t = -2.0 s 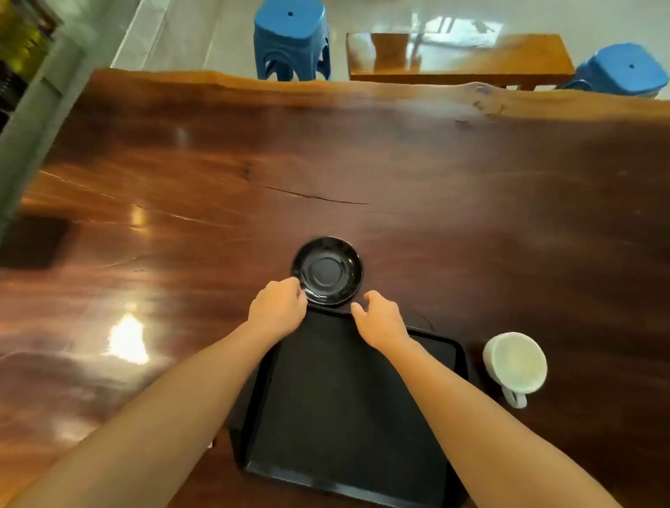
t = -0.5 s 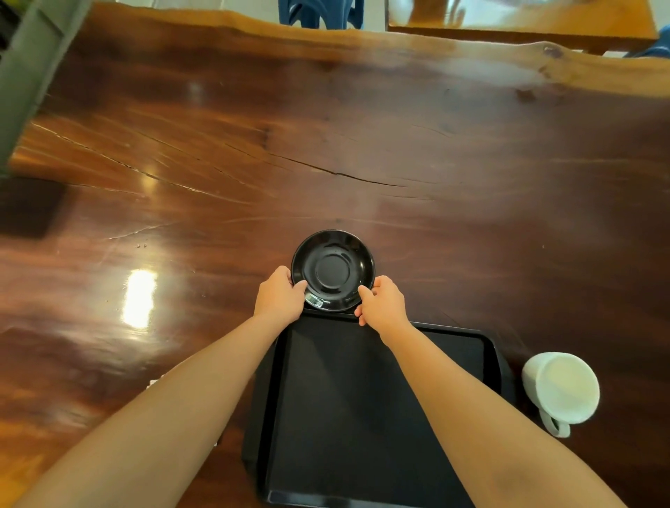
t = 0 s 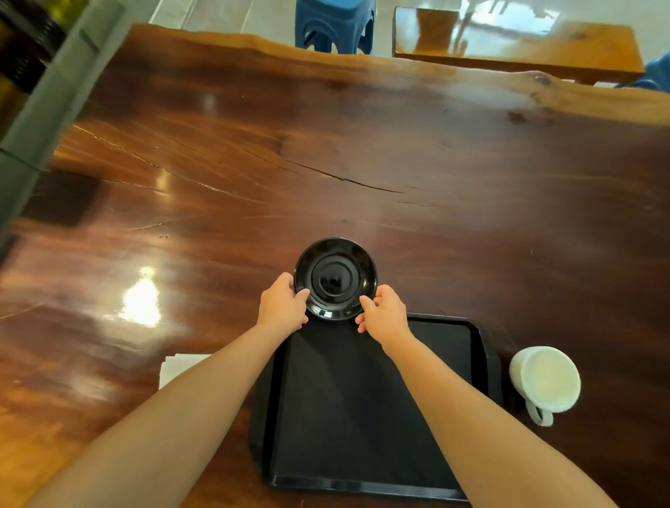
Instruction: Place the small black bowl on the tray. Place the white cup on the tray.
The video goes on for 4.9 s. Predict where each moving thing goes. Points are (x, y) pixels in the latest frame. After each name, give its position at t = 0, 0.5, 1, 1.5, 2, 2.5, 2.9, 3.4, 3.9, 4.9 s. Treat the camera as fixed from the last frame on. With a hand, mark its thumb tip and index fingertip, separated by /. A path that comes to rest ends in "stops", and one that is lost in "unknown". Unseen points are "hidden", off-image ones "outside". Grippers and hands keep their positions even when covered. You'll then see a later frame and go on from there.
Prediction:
small black saucer-like bowl: (335, 279) (331, 337) (323, 354) (327, 353) stops
left hand: (302, 290)/(294, 297) (299, 349)/(288, 362) (293, 370)/(284, 381) (296, 368)/(287, 378) (298, 367)/(291, 377) (299, 370)/(292, 379) (298, 375)/(288, 383) (338, 390)/(326, 397) (395, 400)/(385, 400) (509, 396)/(503, 388)
right hand: (365, 299)/(368, 302) (366, 352)/(369, 354) (360, 366)/(364, 368) (362, 366)/(365, 369) (361, 366)/(364, 368) (361, 367)/(362, 367) (375, 379)/(371, 369) (412, 384)/(404, 383) (459, 407)/(450, 398) (589, 447)/(581, 436)

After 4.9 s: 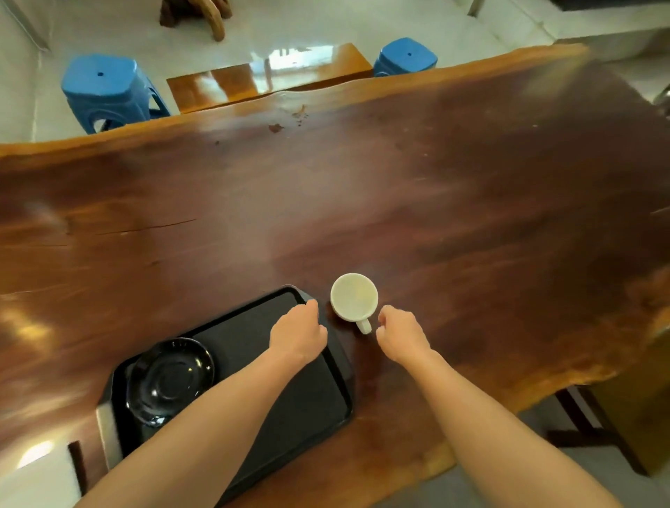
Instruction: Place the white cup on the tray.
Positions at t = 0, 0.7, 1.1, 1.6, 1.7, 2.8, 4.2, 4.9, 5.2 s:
white cup with handle: (354, 299) (355, 298) (364, 301) (351, 290) (341, 288) (173, 311) (245, 348) (253, 340) (256, 338)
left hand: (316, 323)/(312, 320) (357, 318)/(338, 284) (371, 319)/(350, 287) (356, 319)/(338, 269) (345, 318)/(328, 265) (188, 351)/(141, 289) (255, 378)/(226, 332) (261, 359)/(234, 324) (264, 358)/(237, 323)
right hand: (385, 326)/(383, 323) (365, 325)/(370, 292) (369, 326)/(378, 298) (336, 319)/(361, 275) (321, 319)/(346, 270) (184, 353)/(188, 280) (254, 376)/(255, 324) (256, 361)/(260, 319) (257, 357)/(263, 317)

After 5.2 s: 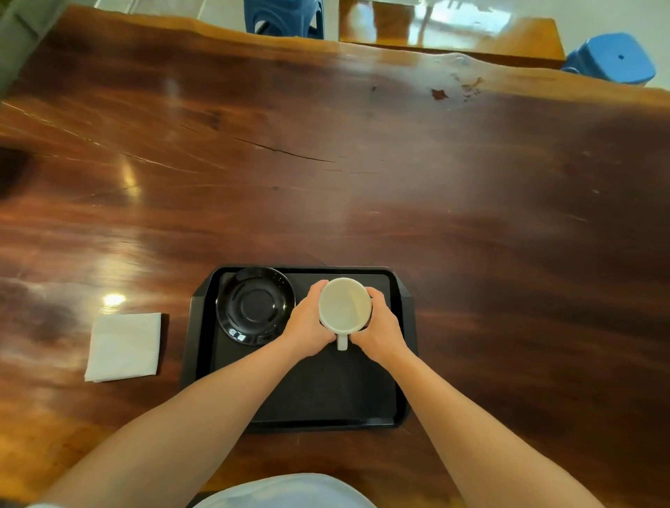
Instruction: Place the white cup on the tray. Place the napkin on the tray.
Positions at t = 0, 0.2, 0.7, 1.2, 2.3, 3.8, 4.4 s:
folded white napkin: (124, 347) (124, 347) (124, 347) (124, 347) (124, 347) (132, 350) (156, 378)
left hand: (347, 331)/(333, 284) (343, 328)/(333, 285) (327, 337)/(318, 288) (291, 337)/(286, 323) (125, 401)/(119, 406) (111, 339)/(107, 349) (128, 334)/(128, 351)
right hand: (339, 326)/(358, 290) (342, 329)/(359, 291) (356, 344)/(374, 284) (355, 332)/(355, 317) (186, 378)/(196, 375) (145, 336)/(162, 331) (169, 365)/(171, 347)

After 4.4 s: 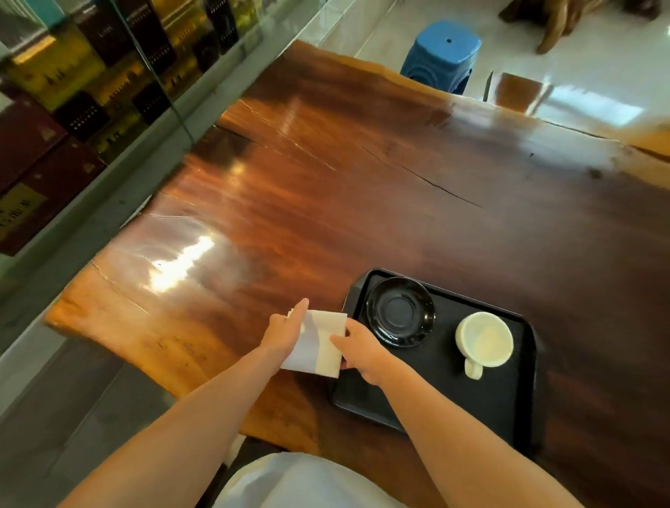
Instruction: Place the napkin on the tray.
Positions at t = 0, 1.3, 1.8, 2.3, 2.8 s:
folded white napkin: (315, 342) (380, 397) (384, 383) (383, 378) (385, 378)
left hand: (305, 299)/(286, 313) (366, 357)/(366, 373) (371, 366)/(371, 371) (363, 365)/(368, 361) (357, 369)/(360, 363)
right hand: (332, 336)/(329, 321) (405, 381)/(399, 380) (407, 377)/(407, 374) (405, 379)/(403, 373) (415, 384)/(412, 368)

